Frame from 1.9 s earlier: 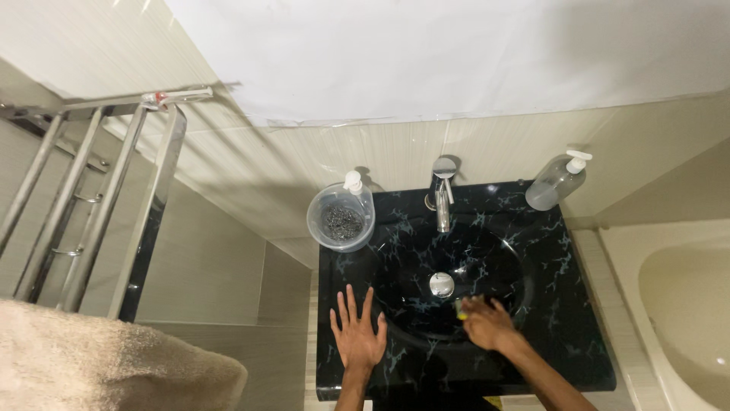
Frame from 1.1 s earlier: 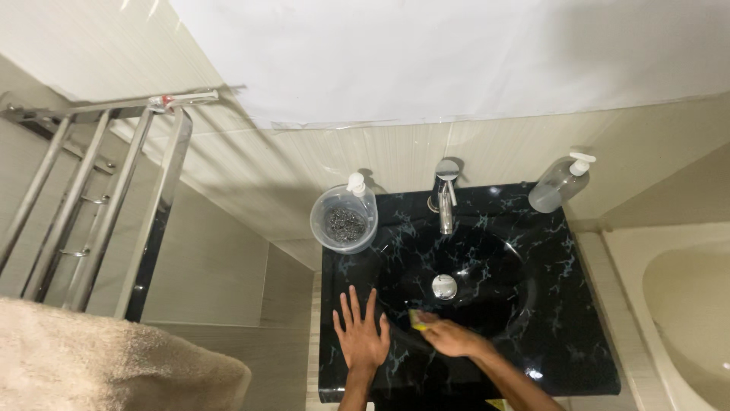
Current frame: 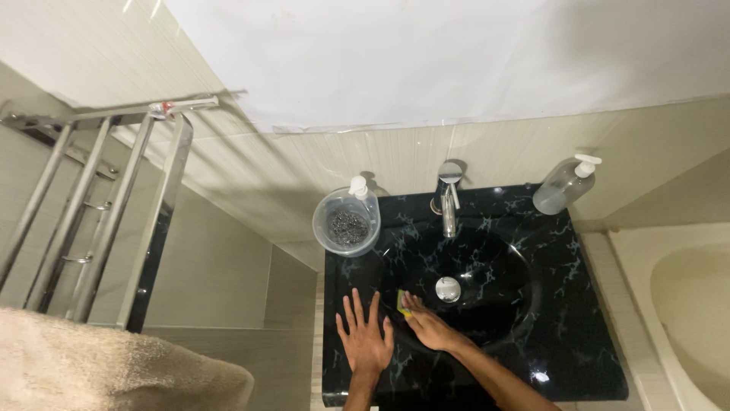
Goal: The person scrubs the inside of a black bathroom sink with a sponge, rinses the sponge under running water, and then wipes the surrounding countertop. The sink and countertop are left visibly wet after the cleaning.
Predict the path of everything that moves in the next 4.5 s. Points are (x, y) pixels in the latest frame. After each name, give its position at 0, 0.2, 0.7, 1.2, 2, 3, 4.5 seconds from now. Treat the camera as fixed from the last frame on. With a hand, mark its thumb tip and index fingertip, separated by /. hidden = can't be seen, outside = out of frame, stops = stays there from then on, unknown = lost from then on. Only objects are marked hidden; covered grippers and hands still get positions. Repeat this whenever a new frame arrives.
yellow and green sponge: (405, 304) (402, 268) (424, 330) (424, 335) (479, 320) (492, 326) (458, 371)
left hand: (385, 319)/(374, 293) (386, 319)/(374, 292) (380, 315)/(369, 291) (382, 317)/(370, 292) (384, 318)/(371, 293) (393, 322)/(381, 297) (412, 347)/(415, 330)
right hand: (408, 317)/(404, 297) (401, 283)/(407, 260) (438, 345)/(437, 345) (437, 348)/(433, 342) (481, 336)/(477, 328) (488, 339)/(488, 336) (466, 396)/(454, 368)

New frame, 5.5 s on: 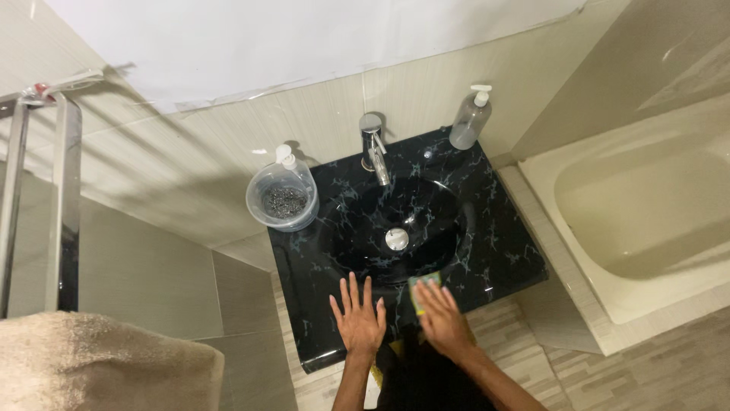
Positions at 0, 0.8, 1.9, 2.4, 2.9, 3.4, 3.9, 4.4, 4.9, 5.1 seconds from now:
yellow and green sponge: (425, 292) (516, 274) (523, 245) (517, 242) (516, 264) (503, 279) (499, 280) (472, 268) (449, 289) (497, 233)
left hand: (380, 300)/(366, 277) (438, 292)/(418, 274) (451, 276)/(432, 263) (451, 276)/(434, 262) (444, 275)/(434, 263) (441, 271)/(437, 260) (440, 274)/(436, 265) stops
right hand: (425, 311)/(419, 284) (511, 293)/(510, 270) (521, 264)/(518, 240) (517, 263)/(513, 239) (522, 285)/(512, 263) (517, 302)/(503, 287) (512, 302)/(496, 287) (480, 289)/(466, 271) (463, 314)/(447, 297) (493, 254)/(486, 234)

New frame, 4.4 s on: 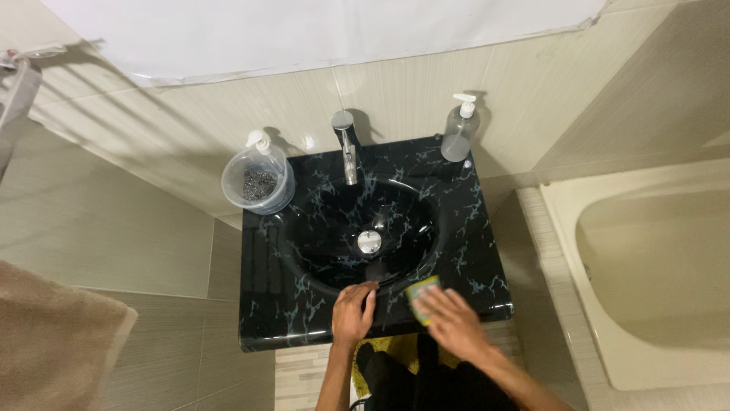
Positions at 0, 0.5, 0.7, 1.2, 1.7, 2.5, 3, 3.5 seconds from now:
yellow and green sponge: (424, 297) (394, 313) (461, 266) (457, 261) (449, 263) (462, 265) (471, 255) (461, 238)
left hand: (372, 292)/(374, 287) (372, 292)/(374, 286) (372, 292)/(373, 287) (374, 291)/(374, 286) (375, 290)/(374, 285) (431, 279)/(408, 261) stops
right hand: (428, 321)/(417, 299) (402, 342)/(389, 321) (452, 287)/(449, 265) (452, 280)/(449, 260) (446, 282)/(441, 261) (452, 282)/(455, 255) (459, 274)/(465, 247) (433, 266)/(456, 230)

